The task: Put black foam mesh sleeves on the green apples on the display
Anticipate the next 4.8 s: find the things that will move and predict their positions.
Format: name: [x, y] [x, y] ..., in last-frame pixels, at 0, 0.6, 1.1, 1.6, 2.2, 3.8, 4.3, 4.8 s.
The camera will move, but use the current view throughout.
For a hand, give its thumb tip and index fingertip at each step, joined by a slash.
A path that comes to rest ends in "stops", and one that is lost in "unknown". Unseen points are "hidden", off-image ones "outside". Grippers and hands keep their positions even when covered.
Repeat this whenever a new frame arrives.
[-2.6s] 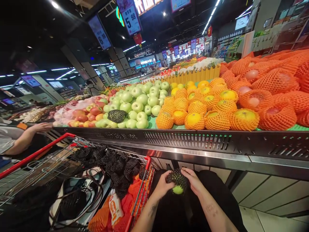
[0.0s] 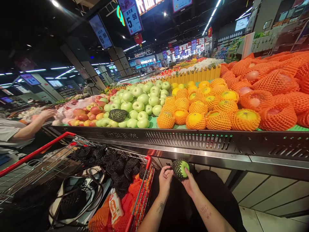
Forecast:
green apple: [182, 169] [183, 170] [180, 174] [179, 175] [178, 176] hidden [153, 115] [153, 115]
black foam mesh sleeve: [179, 169] [180, 170] [179, 171] [180, 172] [180, 171] hidden [153, 116] [153, 116]
left hand: [173, 171]/[170, 168] [177, 171]/[174, 173] [182, 185]/[182, 164] [178, 185]/[177, 162] [182, 184]/[172, 163] unknown

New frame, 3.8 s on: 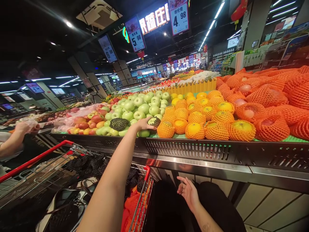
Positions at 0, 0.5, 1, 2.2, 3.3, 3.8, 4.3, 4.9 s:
black foam mesh sleeve: hidden hidden hidden [99, 179] [184, 195] [179, 191] [180, 194] [179, 194]
right hand: [186, 177]/[177, 178] [187, 177]/[178, 178] [186, 177]/[178, 179] [183, 179]/[176, 179] [181, 182]/[173, 183] stops

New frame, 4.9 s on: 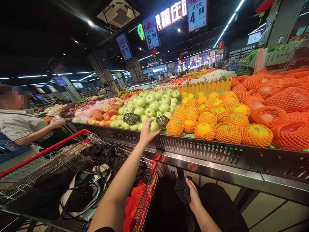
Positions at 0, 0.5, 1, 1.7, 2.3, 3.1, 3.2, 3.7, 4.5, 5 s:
green apple: [154, 126] [152, 147] [171, 171] [179, 180] [182, 187] [186, 184] [186, 184] [184, 185] [177, 181] [178, 179]
black foam mesh sleeve: [182, 190] [180, 188] [190, 193] [179, 193] [183, 187] [188, 188] [187, 187] [184, 185] [177, 181] [178, 179]
left hand: [159, 129]/[154, 120] [163, 148]/[146, 140] [176, 175]/[169, 162] [177, 185]/[179, 175] [185, 196]/[178, 180] [184, 185]/[181, 186] [183, 183]/[180, 186] [177, 189]/[179, 175] [180, 188]/[174, 172] [174, 177]/[174, 170]
right hand: [186, 178]/[185, 180] [183, 181]/[182, 178] [191, 185]/[186, 180] [182, 183]/[181, 184] [187, 179]/[184, 177] [193, 176]/[189, 173] [194, 176]/[189, 174] [190, 177]/[186, 176] [183, 183]/[182, 178] [186, 179]/[187, 181]

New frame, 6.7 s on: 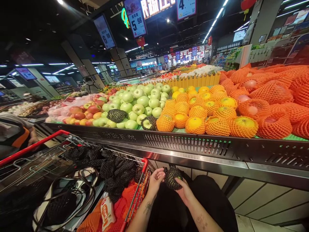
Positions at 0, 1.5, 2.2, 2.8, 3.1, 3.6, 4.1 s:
green apple: [174, 179] [172, 182] [169, 190] [111, 97] [113, 99] [116, 103] [116, 103]
black foam mesh sleeve: [173, 178] [172, 179] [171, 184] [111, 96] [113, 98] [116, 103] [116, 103]
left hand: [166, 174]/[164, 170] [175, 190]/[173, 172] [174, 195]/[168, 178] [119, 98]/[105, 95] unknown

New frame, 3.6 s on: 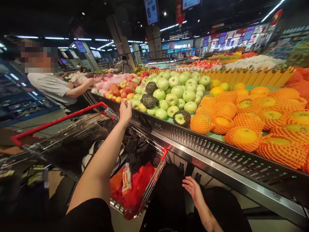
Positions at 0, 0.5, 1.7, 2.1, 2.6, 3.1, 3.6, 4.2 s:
green apple: [172, 100] [172, 100] [172, 100] [172, 100] [172, 100] [172, 100] [171, 100] [161, 129]
black foam mesh sleeve: hidden [147, 149] [179, 183] [181, 185] [184, 189] [187, 185] [190, 182] [188, 185]
left hand: [131, 103]/[128, 101] [150, 148]/[149, 147] [176, 181]/[174, 179] [176, 173]/[176, 176] [180, 177]/[177, 178] [172, 111]/[170, 108] [177, 105]/[167, 97] [175, 132]/[154, 118]
right hand: [189, 176]/[186, 178] [189, 179]/[186, 180] [189, 184]/[190, 184] [187, 189]/[184, 183] [195, 186]/[187, 185] [192, 181]/[188, 177] [192, 182]/[192, 177] [190, 181]/[189, 177]

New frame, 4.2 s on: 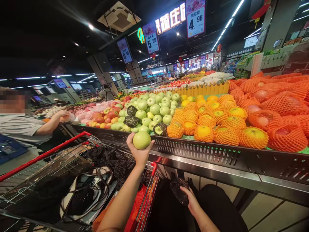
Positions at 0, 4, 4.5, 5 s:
green apple: [141, 140] [179, 184] [178, 187] [177, 187]
black foam mesh sleeve: [180, 191] [189, 187] [181, 189] [177, 189]
left hand: [154, 140]/[134, 132] [179, 183]/[180, 183] [170, 177]/[172, 183] [171, 181]/[175, 183]
right hand: [181, 185]/[180, 183] [188, 183]/[185, 182] [188, 181]/[182, 182] unknown

